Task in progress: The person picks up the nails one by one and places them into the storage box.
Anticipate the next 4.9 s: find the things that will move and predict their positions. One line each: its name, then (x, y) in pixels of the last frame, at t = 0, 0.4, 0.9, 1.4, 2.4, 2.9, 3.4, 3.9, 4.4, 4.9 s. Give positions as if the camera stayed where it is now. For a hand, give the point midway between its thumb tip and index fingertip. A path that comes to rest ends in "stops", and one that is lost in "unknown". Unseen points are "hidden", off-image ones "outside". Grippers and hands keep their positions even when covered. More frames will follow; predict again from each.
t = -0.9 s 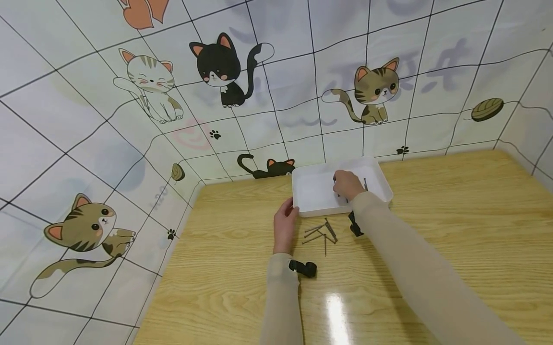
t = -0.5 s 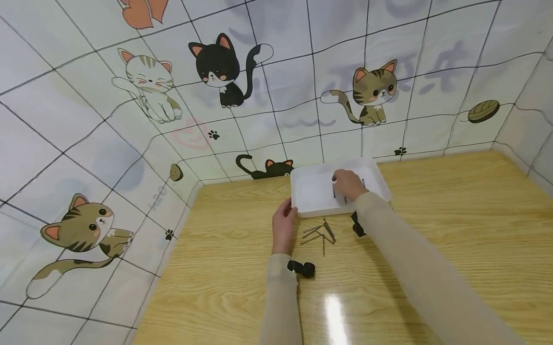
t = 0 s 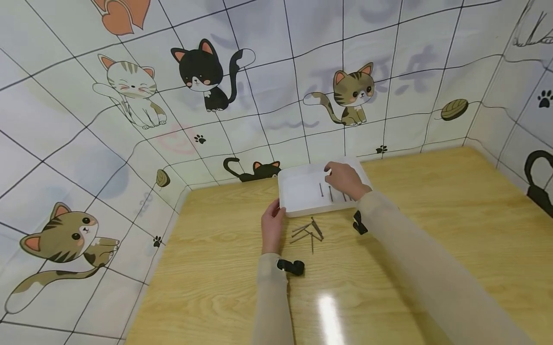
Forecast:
right hand: (329, 174) (333, 174) (329, 191) (327, 203) (319, 227) (322, 233) (327, 230) (324, 226) (330, 234) (331, 231)

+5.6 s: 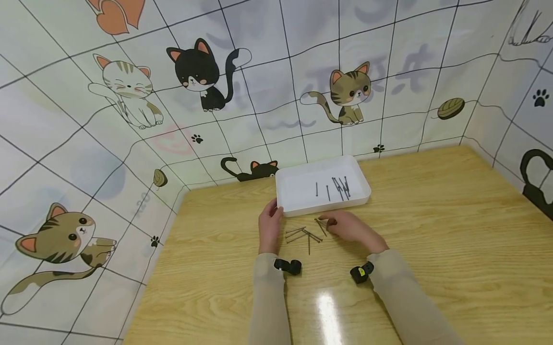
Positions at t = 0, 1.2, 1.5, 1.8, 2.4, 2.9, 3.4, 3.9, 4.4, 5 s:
dark metal nail: (322, 220) (324, 203) (325, 197) (322, 189) (313, 198) (312, 198) (313, 198) (308, 200) (308, 200) hidden
right hand: (327, 222) (329, 203) (327, 196) (323, 187) (315, 189) (316, 190) (319, 190) (319, 188) (322, 188) (326, 195)

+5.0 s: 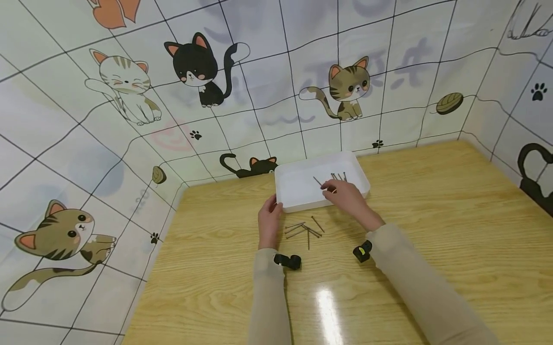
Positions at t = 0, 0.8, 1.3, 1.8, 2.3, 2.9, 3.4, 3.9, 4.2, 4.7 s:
right hand: (326, 191) (321, 202) (320, 206) (315, 215) (317, 226) (317, 223) (320, 222) (322, 224) stops

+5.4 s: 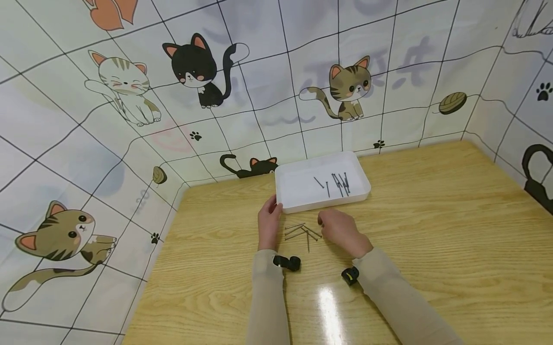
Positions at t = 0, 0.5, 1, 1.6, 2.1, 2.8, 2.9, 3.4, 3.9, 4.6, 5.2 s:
dark metal nail: (321, 223) (324, 221) (324, 218) (323, 209) (322, 189) (319, 191) stops
right hand: (326, 227) (328, 223) (326, 220) (322, 209) (322, 185) (319, 183) (320, 184) (320, 188) (320, 186) (326, 179) (321, 190)

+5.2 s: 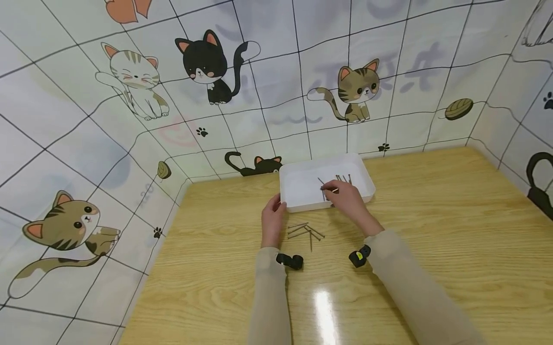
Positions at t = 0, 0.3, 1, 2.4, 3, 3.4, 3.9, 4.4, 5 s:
dark metal nail: (316, 232) (316, 232) (316, 232) (316, 232) (313, 230) (314, 230) (318, 228) (320, 224) (320, 220)
right hand: (326, 190) (327, 197) (325, 204) (314, 224) (317, 230) (320, 232) (322, 234) (323, 227) (322, 221)

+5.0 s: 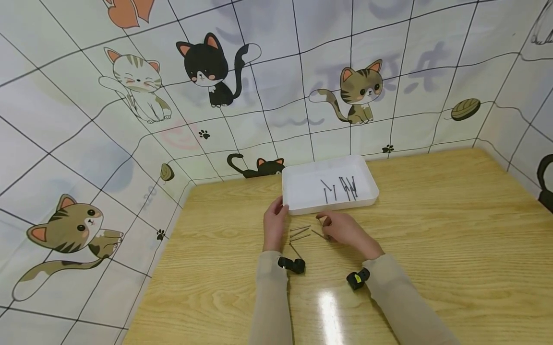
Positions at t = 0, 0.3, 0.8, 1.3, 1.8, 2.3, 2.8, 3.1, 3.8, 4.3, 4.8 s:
dark metal nail: (322, 223) (322, 221) (324, 213) (325, 194) (320, 189) (318, 189) (318, 189) (318, 187) (297, 178) stops
right hand: (324, 224) (322, 221) (324, 213) (325, 191) (320, 179) (323, 181) (324, 181) (326, 178) (328, 176) (325, 178) (323, 180)

